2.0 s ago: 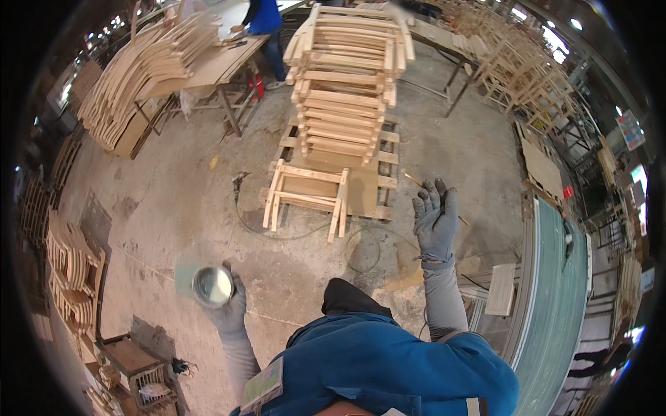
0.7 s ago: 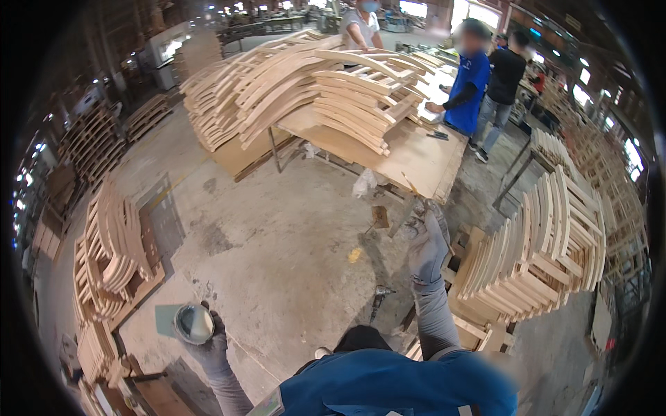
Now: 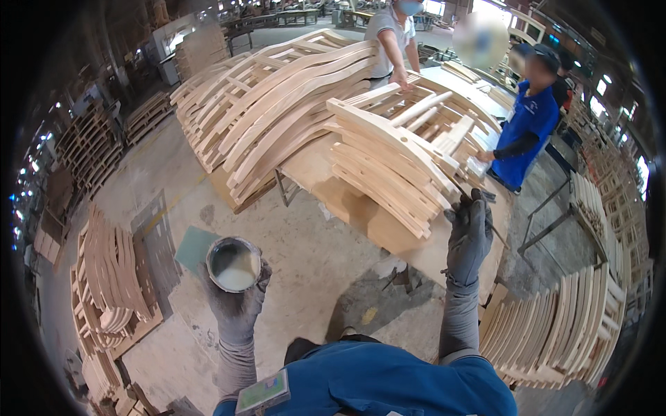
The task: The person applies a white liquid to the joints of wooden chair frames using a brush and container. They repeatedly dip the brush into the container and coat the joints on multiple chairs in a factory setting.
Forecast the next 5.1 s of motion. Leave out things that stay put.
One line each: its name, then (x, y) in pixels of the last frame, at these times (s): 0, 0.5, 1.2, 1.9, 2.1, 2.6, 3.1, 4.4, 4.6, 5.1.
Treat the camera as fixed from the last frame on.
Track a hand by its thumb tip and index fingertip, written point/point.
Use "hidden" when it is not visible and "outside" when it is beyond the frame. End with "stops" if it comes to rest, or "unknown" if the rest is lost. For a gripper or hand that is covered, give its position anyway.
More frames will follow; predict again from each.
white round glue container: (233, 264) (324, 105) (370, 81) (384, 89) (385, 92) (381, 96) (381, 96) (372, 81) (359, 75) (350, 81)
thin wooden-handled brush: (475, 207) (434, 112) (392, 79) (393, 109) (407, 107) (428, 122) (425, 115) (469, 70) (478, 82) (475, 80)
green square sheet: (199, 251) (303, 84) (364, 62) (376, 70) (378, 72) (375, 73) (376, 73) (363, 66) (348, 61) (339, 66)
left hand: (201, 266)/(233, 246) (299, 91)/(326, 91) (358, 65)/(377, 72) (370, 74)/(388, 81) (372, 79)/(387, 83) (367, 79)/(383, 83) (367, 77)/(384, 82) (360, 70)/(376, 75) (347, 68)/(358, 70) (334, 70)/(347, 73)
right hand: (481, 208)/(474, 192) (436, 111)/(440, 107) (381, 82)/(387, 77) (390, 110)/(398, 108) (415, 104)/(421, 109) (415, 119)/(420, 126) (412, 112)/(417, 120) (462, 66)/(464, 71) (475, 73)/(479, 78) (467, 76)/(473, 83)

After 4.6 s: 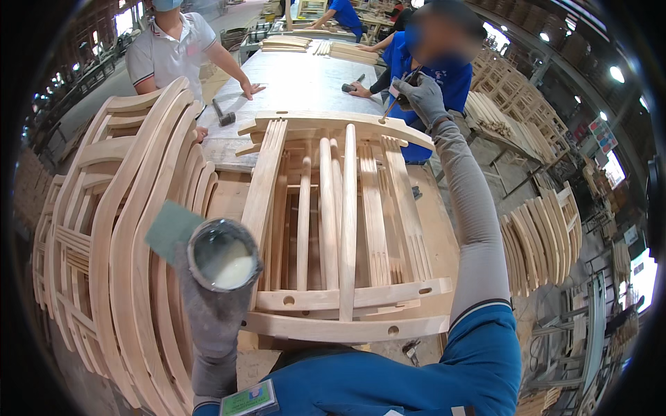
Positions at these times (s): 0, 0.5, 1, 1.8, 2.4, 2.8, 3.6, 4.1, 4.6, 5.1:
white round glue container: (224, 255) (210, 261) (213, 260) (217, 260) (178, 264) (170, 274) (174, 271) (206, 272) (217, 265) (217, 249)
thin wooden-handled brush: (401, 95) (387, 86) (401, 92) (270, 210) (315, 84) (305, 87) (309, 84) (263, 265) (282, 236) (273, 221)
green square sheet: (176, 234) (165, 243) (165, 240) (169, 239) (137, 253) (134, 266) (136, 258) (160, 239) (173, 236) (177, 226)
left hand: (193, 267)/(209, 235) (168, 267)/(189, 241) (176, 268)/(192, 237) (176, 251)/(210, 231) (142, 272)/(162, 246) (137, 280)/(155, 259) (142, 273)/(160, 252) (162, 256)/(195, 241) (177, 252)/(209, 237) (183, 233)/(215, 222)
right hand: (393, 81)/(398, 84) (373, 86)/(380, 90) (389, 97)/(393, 93) (286, 194)/(272, 199) (307, 72)/(312, 80) (296, 76)/(303, 82) (303, 78)/(308, 79) (242, 281)/(242, 263) (300, 225)/(288, 228) (286, 213)/(276, 211)

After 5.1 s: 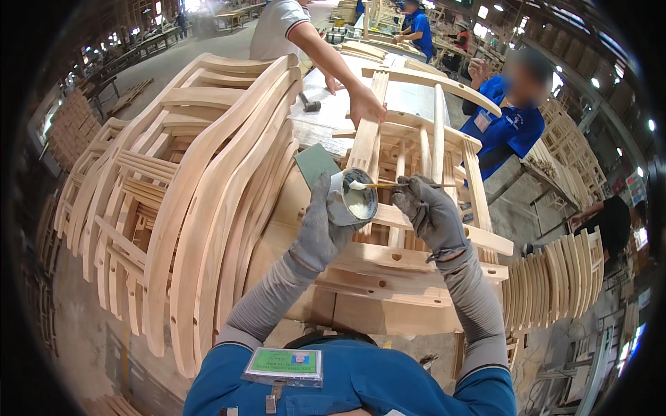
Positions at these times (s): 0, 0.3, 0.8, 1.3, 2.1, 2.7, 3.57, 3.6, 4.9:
white round glue container: (353, 197) (333, 198) (306, 211) (306, 212) (303, 214) (300, 214) (290, 253) (291, 260) (152, 394)
thin wooden-handled brush: (406, 185) (413, 186) (407, 196) (405, 194) (360, 183) (370, 185) (426, 265) (427, 275) outside
green square sheet: (317, 167) (295, 170) (267, 187) (268, 188) (267, 193) (263, 191) (253, 222) (253, 228) (113, 360)
left hand: (324, 175)/(356, 174) (299, 180)/(331, 174) (269, 197)/(301, 188) (270, 200)/(302, 191) (268, 207)/(293, 197) (266, 204)/(295, 196) (258, 234)/(287, 223) (259, 241)/(287, 229) (122, 381)/(143, 370)
right hand: (421, 180)/(409, 179) (428, 179)/(419, 180) (408, 185)/(406, 191) (396, 186)/(399, 190) (347, 195)/(355, 189) (350, 195)/(364, 194) (424, 261)/(428, 253) (424, 272)/(428, 263) outside

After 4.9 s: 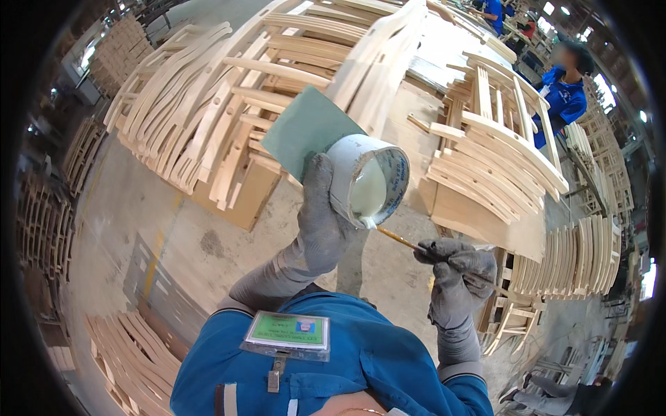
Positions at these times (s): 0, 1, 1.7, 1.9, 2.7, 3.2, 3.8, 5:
white round glue container: (366, 181) (245, 116) (236, 116) (244, 123) (234, 118) (235, 115) (272, 81) (253, 82)
thin wooden-handled brush: (435, 257) (269, 138) (254, 159) (326, 96) (350, 79) (356, 77) (326, 81) (391, 7)
green square sheet: (309, 134) (220, 92) (211, 102) (219, 104) (211, 100) (211, 97) (248, 58) (239, 63)
left hand: (312, 165)/(361, 149) (214, 109)/(246, 98) (216, 118)/(236, 100) (229, 128)/(237, 106) (204, 119)/(226, 105) (212, 121)/(226, 102) (267, 104)/(255, 66) (231, 75)/(253, 71)
right hand: (440, 269)/(453, 258) (262, 155)/(267, 140) (250, 169)/(261, 161) (340, 90)/(351, 88) (331, 79)/(346, 86) (339, 74)/(354, 81) (315, 84)/(322, 77) (377, 6)/(391, 12)

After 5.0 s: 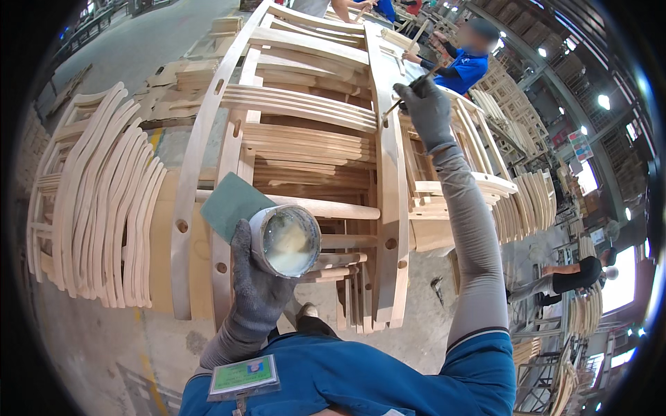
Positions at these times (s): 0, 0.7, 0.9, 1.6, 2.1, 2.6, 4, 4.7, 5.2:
white round glue container: (285, 240) (259, 237) (243, 239) (202, 310) (179, 324) (145, 315) (167, 289) (171, 291) (132, 290)
thin wooden-handled brush: (412, 88) (389, 78) (394, 95) (307, 286) (289, 338) (199, 174) (221, 291) (275, 329) (254, 35)
green square sheet: (236, 208) (206, 211) (190, 217) (140, 312) (128, 343) (112, 337) (116, 302) (124, 314) (99, 309)
left hand: (243, 239)/(263, 213) (247, 242)/(224, 211) (195, 237)/(223, 213) (196, 342)/(169, 284) (199, 343)/(145, 309) (175, 318)/(122, 334) (179, 305)/(133, 281) (130, 326)/(135, 251) (158, 291)/(107, 306)
right hand: (395, 86)/(407, 92) (379, 85)/(386, 80) (387, 98)/(390, 93) (288, 304)/(292, 288) (302, 349)/(295, 352) (187, 195)/(189, 187) (235, 303)/(222, 272) (291, 344)/(279, 325) (246, 30)/(249, 32)

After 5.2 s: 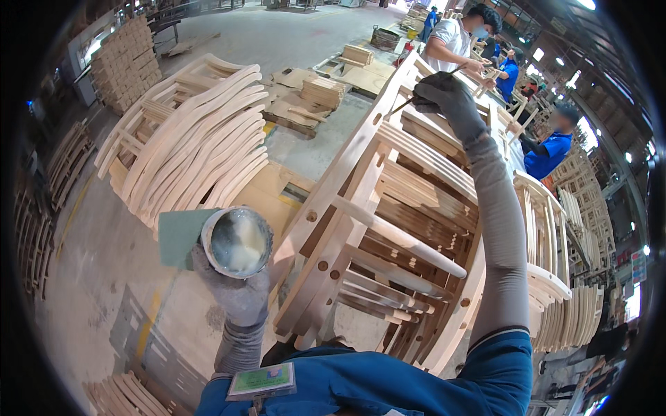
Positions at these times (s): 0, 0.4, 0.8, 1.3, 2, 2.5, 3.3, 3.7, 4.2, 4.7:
white round glue container: (236, 242) (226, 238) (226, 233) (223, 232) (225, 214) (194, 217) (487, 383) (539, 362) (566, 318) (564, 275)
thin wooden-handled brush: (424, 93) (410, 88) (410, 93) (412, 92) (386, 126) (462, 192) outside outside (581, 342) (570, 309)
green square sheet: (188, 238) (181, 235) (182, 230) (185, 226) (190, 204) (161, 210) (489, 379) (542, 352) (568, 298) (558, 275)
left hand: (262, 256)/(199, 241) (246, 250)/(192, 236) (217, 243)/(209, 219) (193, 242)/(204, 219) (226, 220)/(199, 208) (189, 217)/(202, 196) (495, 393)/(499, 360) (541, 360)/(545, 349) (568, 308)/(569, 304) (562, 277)/(562, 265)
right hand: (421, 86)/(419, 87) (401, 86)/(403, 89) (401, 94)/(403, 93) (400, 95)/(403, 95) (382, 132)/(381, 129) (433, 177)/(439, 169) outside outside (575, 337)/(581, 334) (568, 318)/(570, 317)

